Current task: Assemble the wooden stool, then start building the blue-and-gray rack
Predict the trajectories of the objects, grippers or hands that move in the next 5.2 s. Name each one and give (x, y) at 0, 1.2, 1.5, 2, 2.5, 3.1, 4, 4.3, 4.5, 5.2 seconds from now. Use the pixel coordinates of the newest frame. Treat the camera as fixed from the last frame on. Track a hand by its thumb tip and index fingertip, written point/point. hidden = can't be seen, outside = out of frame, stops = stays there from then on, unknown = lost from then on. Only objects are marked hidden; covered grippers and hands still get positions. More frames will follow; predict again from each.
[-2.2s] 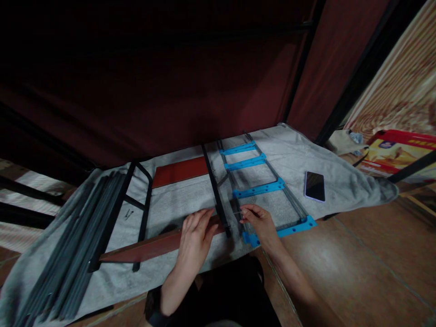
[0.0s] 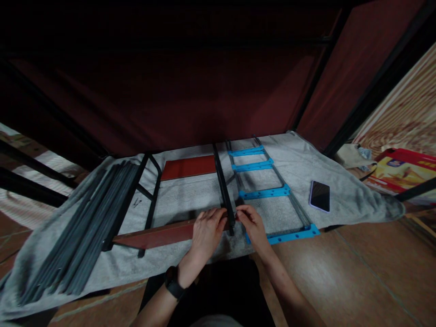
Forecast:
right hand: (240, 211)/(237, 210) (238, 212)/(235, 217) (236, 213)/(233, 216) (235, 212)/(235, 218) (236, 213)/(234, 215) (234, 209)/(237, 219) (236, 211)/(234, 215) (234, 209)/(237, 220) stops

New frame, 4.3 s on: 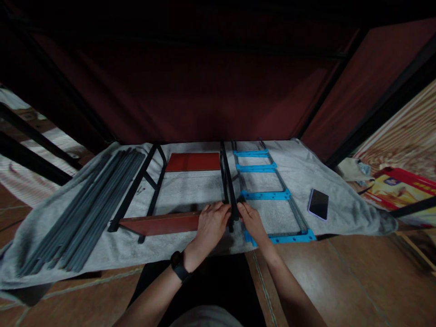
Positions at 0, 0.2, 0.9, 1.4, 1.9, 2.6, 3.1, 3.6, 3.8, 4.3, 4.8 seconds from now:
left hand: (227, 213)/(231, 209) (227, 213)/(231, 210) (228, 214)/(231, 209) (228, 214)/(231, 210) (228, 214)/(231, 210) (228, 213)/(231, 209) (227, 213)/(230, 210) (227, 213)/(231, 209) (227, 213)/(231, 210) (224, 218)/(230, 210) (143, 222)/(150, 212)

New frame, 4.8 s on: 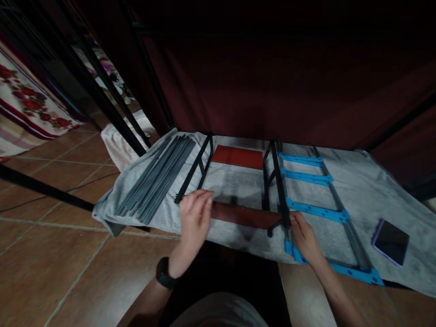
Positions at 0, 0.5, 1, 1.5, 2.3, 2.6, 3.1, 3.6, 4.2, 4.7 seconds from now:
left hand: (209, 202)/(213, 194) (178, 194)/(179, 197) stops

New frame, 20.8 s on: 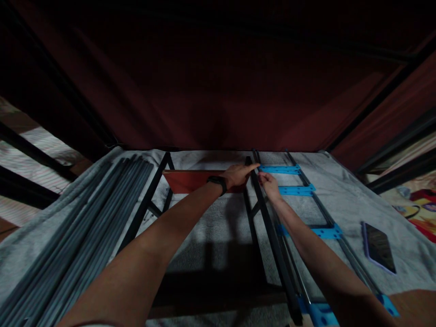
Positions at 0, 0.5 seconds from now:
left hand: (246, 177)/(259, 166) (226, 181)/(233, 163)
right hand: (259, 173)/(256, 175) (240, 177)/(235, 170)

